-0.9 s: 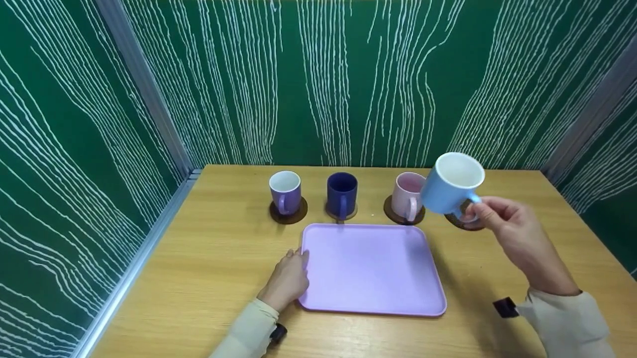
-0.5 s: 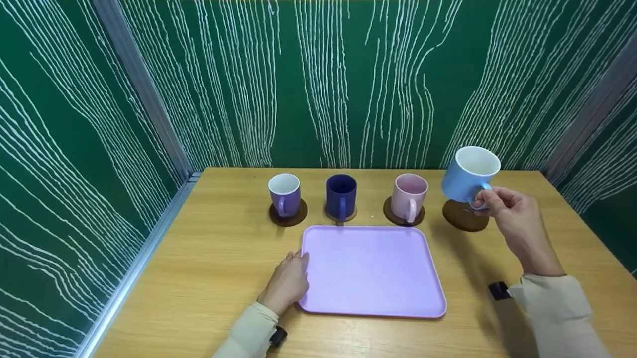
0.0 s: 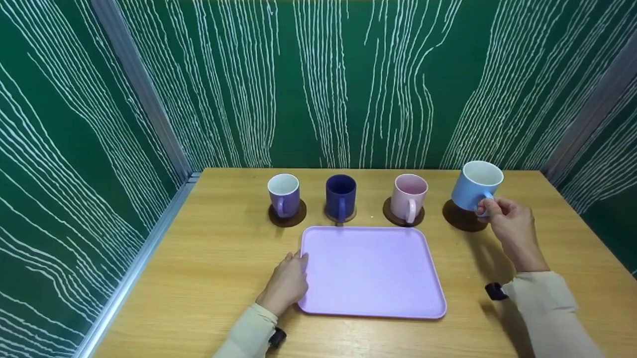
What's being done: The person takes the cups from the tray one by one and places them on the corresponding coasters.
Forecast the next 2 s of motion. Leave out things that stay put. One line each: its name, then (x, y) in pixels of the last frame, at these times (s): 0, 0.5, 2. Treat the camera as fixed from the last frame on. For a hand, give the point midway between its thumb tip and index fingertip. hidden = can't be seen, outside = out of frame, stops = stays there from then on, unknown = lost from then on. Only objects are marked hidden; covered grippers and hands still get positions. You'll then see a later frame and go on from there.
light blue mug: (477, 186) (475, 195) (472, 201)
right hand: (494, 199) (491, 207) (488, 211)

